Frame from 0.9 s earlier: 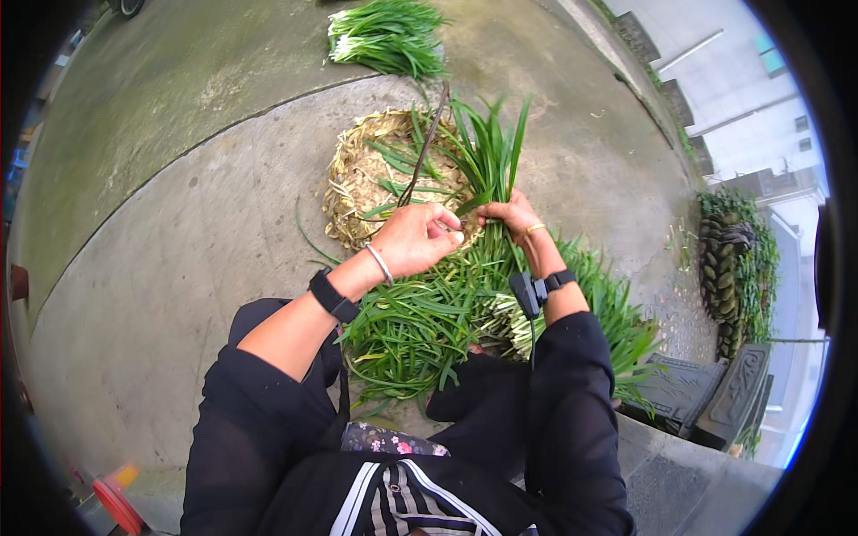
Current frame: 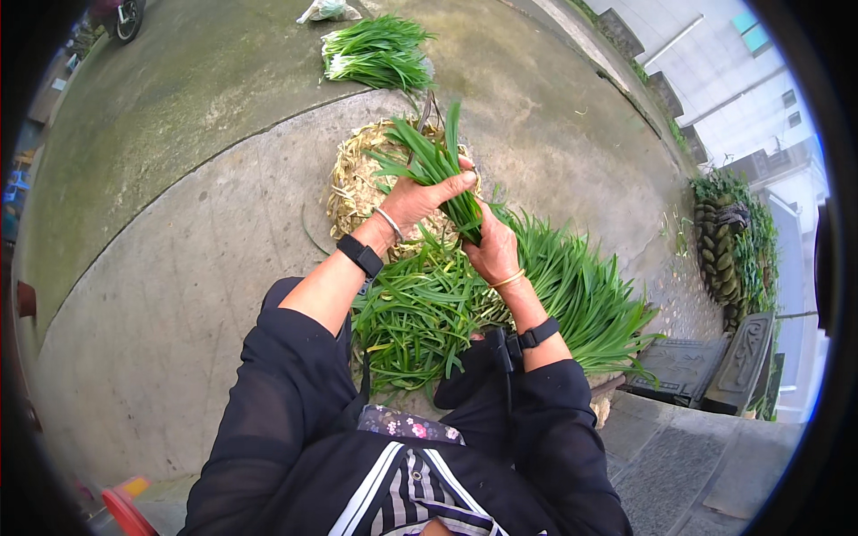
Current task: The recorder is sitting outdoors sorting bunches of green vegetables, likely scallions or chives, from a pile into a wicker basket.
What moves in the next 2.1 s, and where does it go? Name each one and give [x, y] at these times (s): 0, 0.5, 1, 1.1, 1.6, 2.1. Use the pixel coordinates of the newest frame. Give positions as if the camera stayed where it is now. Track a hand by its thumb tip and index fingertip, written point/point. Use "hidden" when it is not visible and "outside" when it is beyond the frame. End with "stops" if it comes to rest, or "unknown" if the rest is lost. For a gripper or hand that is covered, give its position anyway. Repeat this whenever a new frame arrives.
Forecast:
bunch of green chives: [445, 177] [448, 210] [438, 188] [433, 184] [444, 199] [438, 190]
left hand: [468, 178]/[469, 162] [471, 213]/[474, 210] [440, 158]/[453, 167] [438, 157]/[451, 167] [467, 203]/[472, 215] [444, 163]/[460, 173]
right hand: [467, 239]/[471, 199] [494, 262]/[511, 190] [526, 206]/[508, 183] [527, 206]/[510, 181] [515, 200]/[509, 175] [494, 219]/[489, 195]

